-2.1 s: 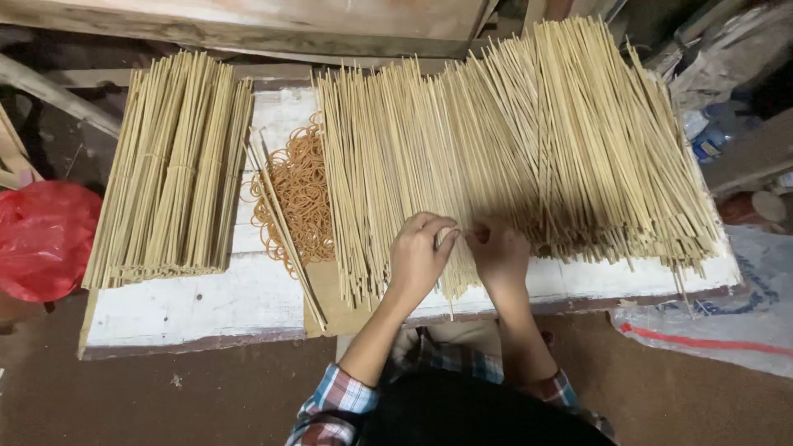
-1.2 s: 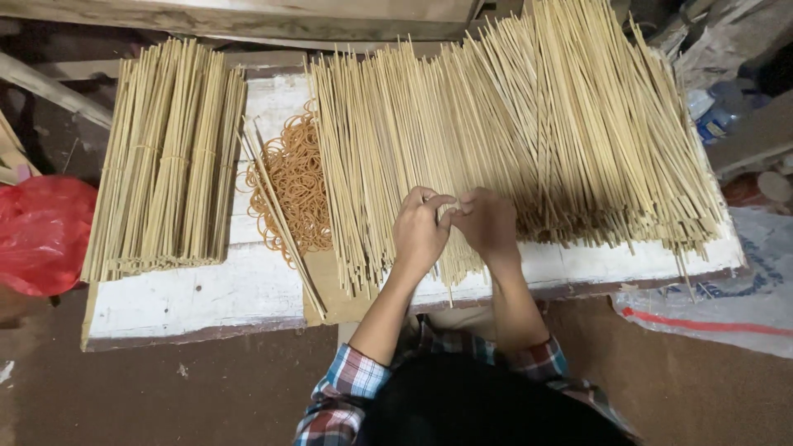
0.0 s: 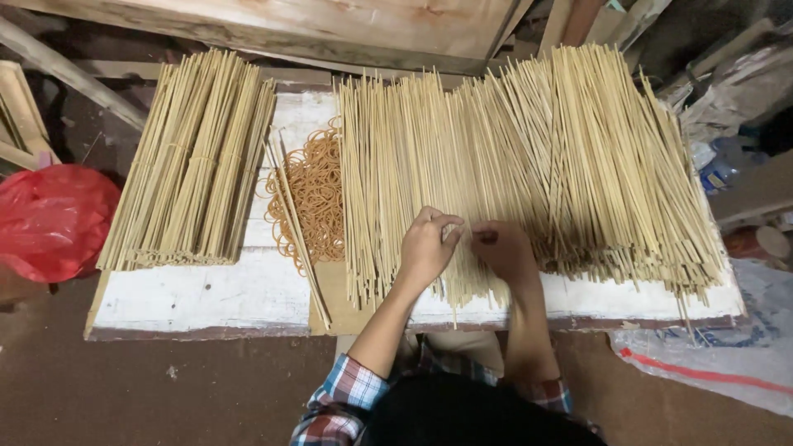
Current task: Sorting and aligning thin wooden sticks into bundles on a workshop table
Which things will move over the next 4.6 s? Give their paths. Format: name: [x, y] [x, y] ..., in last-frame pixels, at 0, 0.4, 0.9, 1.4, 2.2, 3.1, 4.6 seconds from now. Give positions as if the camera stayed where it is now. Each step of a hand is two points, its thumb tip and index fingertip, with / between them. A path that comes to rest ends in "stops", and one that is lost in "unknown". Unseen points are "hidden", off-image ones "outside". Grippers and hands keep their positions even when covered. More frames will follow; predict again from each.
small bunch of thin wooden sticks: hidden [474, 153] [450, 182] [450, 178] [476, 153] [282, 216] hidden
left hand: [460, 234]/[462, 226] [462, 229]/[465, 225] [458, 238]/[459, 231] [452, 241]/[456, 227] [466, 238]/[467, 226] [332, 271]/[318, 265] [464, 233]/[470, 235]
right hand: [463, 242]/[467, 230] [474, 238]/[476, 230] [463, 240]/[468, 239] [467, 250]/[471, 249] [464, 253]/[473, 236] [340, 286]/[336, 282] [469, 244]/[469, 236]

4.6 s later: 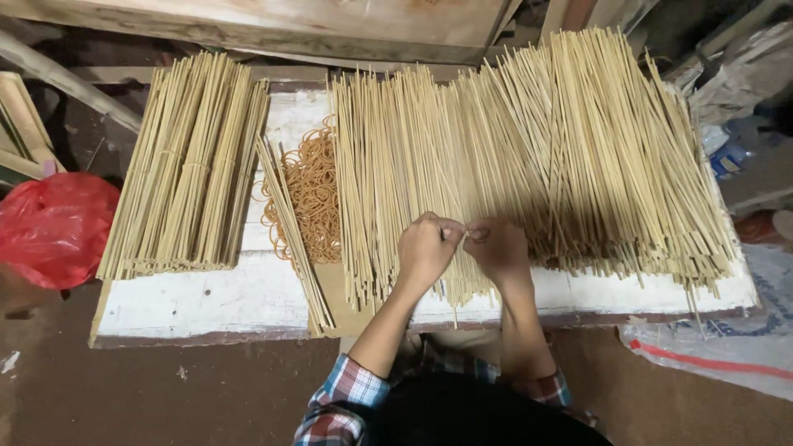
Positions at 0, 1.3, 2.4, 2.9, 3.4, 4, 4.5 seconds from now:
small bunch of thin wooden sticks: hidden [435, 168] [282, 231] hidden hidden hidden hidden
small bunch of thin wooden sticks: hidden hidden hidden hidden hidden [466, 147] [452, 169]
left hand: [459, 233]/[466, 235] [449, 235]/[448, 225] [299, 277]/[289, 271] [408, 243]/[401, 235] [467, 221]/[464, 219] [473, 221]/[475, 214] [460, 228]/[455, 218]
right hand: [466, 243]/[466, 235] [455, 232]/[459, 234] [299, 307]/[293, 276] [424, 243]/[424, 235] [473, 228]/[484, 234] [467, 231]/[468, 229] [470, 228]/[474, 236]

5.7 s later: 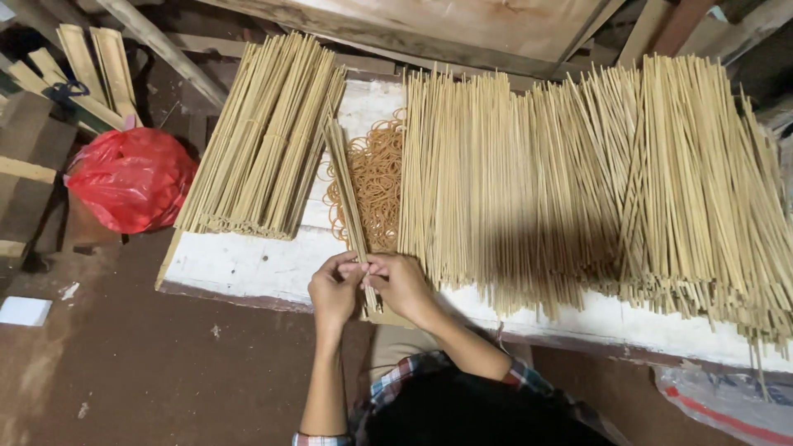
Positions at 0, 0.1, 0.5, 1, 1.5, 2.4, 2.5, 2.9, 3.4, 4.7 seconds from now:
small bunch of thin wooden sticks: hidden hidden hidden hidden hidden hidden hidden hidden [533, 170] [504, 176]
left hand: [366, 267]/[357, 255] [364, 266]/[351, 256] [480, 246]/[474, 233] [532, 233]/[533, 229] [531, 232]/[525, 229] [520, 231]/[518, 230] [519, 230]/[516, 227] [538, 237]/[542, 234] [535, 235]/[533, 228] [514, 237]/[507, 228]
right hand: [367, 284]/[360, 264] [366, 277]/[365, 260] [491, 229]/[501, 241] [533, 241]/[532, 241] [533, 241]/[539, 234] [542, 249]/[542, 243] [539, 248]/[539, 237] [535, 245]/[541, 232] [550, 247]/[547, 233] [521, 249]/[517, 231]

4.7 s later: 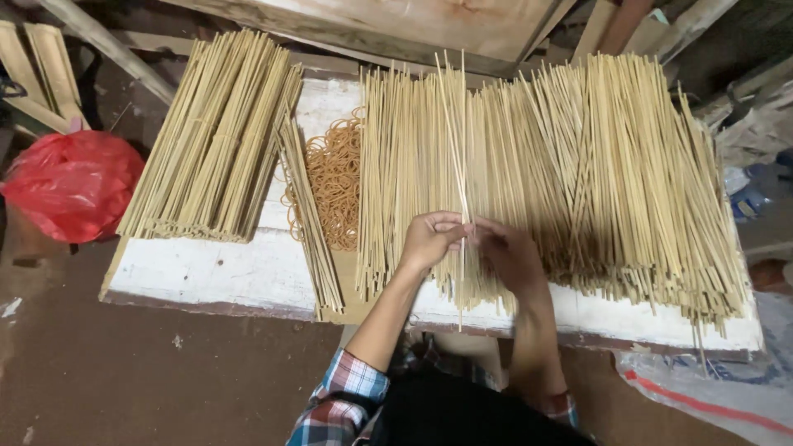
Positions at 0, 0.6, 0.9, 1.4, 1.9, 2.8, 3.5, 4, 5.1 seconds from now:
small bunch of thin wooden sticks: [457, 170] [301, 212] [300, 207] hidden hidden hidden hidden hidden hidden
small bunch of thin wooden sticks: hidden hidden hidden hidden hidden [470, 178] [470, 181] [470, 177] [385, 171]
left hand: [469, 229]/[463, 221] [315, 257]/[308, 251] [337, 248]/[321, 240] [482, 225]/[480, 217] [479, 226]/[481, 220] [465, 227]/[465, 222] [472, 229]/[473, 225] [471, 230]/[470, 227] [404, 248]/[403, 235]
right hand: [477, 241]/[474, 224] [319, 274]/[309, 244] [346, 263]/[338, 250] [493, 228]/[494, 231] [479, 230]/[488, 219] [473, 232]/[488, 220] [494, 238]/[494, 237] [482, 227]/[485, 217] [409, 259]/[412, 228]

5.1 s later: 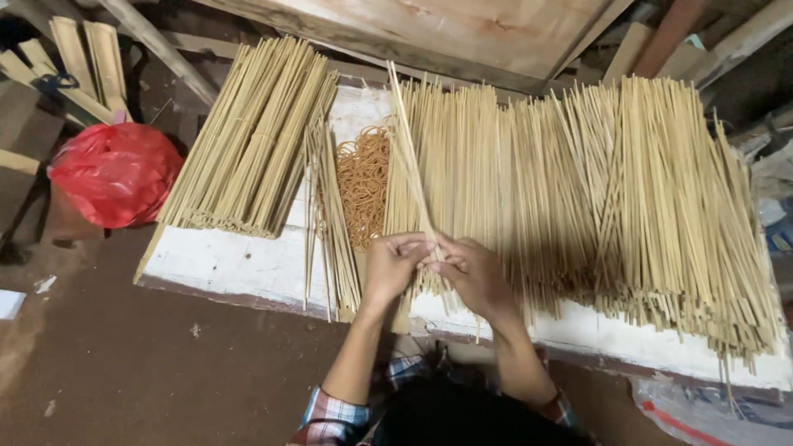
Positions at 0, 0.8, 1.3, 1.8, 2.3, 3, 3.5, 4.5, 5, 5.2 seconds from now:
small bunch of thin wooden sticks: hidden hidden hidden [510, 190] [495, 189] [496, 191] [470, 182] hidden hidden hidden
left hand: [430, 253]/[429, 241] [362, 232]/[355, 227] [506, 247]/[507, 243] [510, 247]/[514, 246] [501, 245]/[497, 247] [502, 248]/[494, 243] [471, 247]/[473, 237] [469, 247]/[466, 237] [495, 236]/[493, 233] [504, 242]/[501, 237]
right hand: [434, 265]/[438, 234] [364, 264]/[367, 248] [500, 253]/[510, 242] [500, 247]/[498, 239] [503, 246]/[509, 234] [514, 243]/[515, 233] [471, 248]/[476, 232] [492, 243]/[493, 238] [499, 251]/[506, 240] [505, 249]/[512, 240]

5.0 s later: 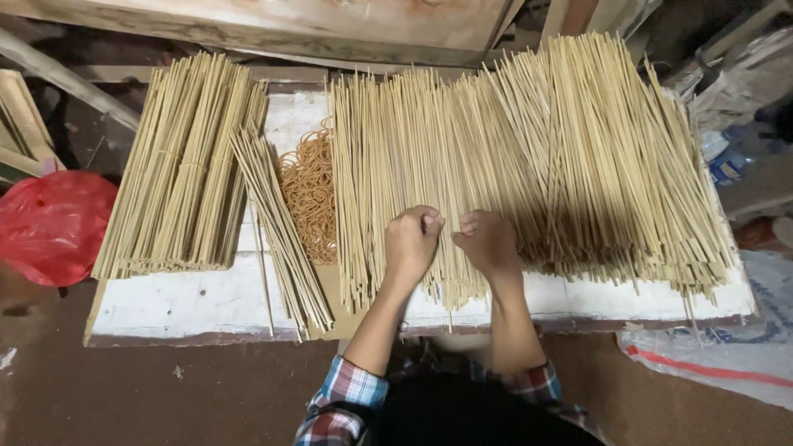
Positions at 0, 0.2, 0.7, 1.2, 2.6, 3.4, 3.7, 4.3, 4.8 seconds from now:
small bunch of thin wooden sticks: hidden hidden [457, 148] [430, 159] [320, 199] hidden hidden hidden hidden
small bunch of thin wooden sticks: hidden hidden hidden hidden hidden hidden hidden [456, 163] [427, 173]
left hand: [442, 224]/[441, 221] [452, 228]/[449, 223] [456, 227]/[453, 213] [446, 224]/[445, 217] [339, 257]/[337, 244] [376, 246]/[372, 245] [448, 232]/[447, 230] [464, 227]/[464, 224] [440, 233]/[437, 226]
right hand: [453, 236]/[460, 223] [459, 233]/[465, 221] [458, 232]/[462, 214] [462, 229]/[469, 220] [354, 266]/[347, 255] [384, 257]/[384, 249] [448, 237]/[459, 226] [465, 233]/[470, 224] [451, 233]/[460, 231]

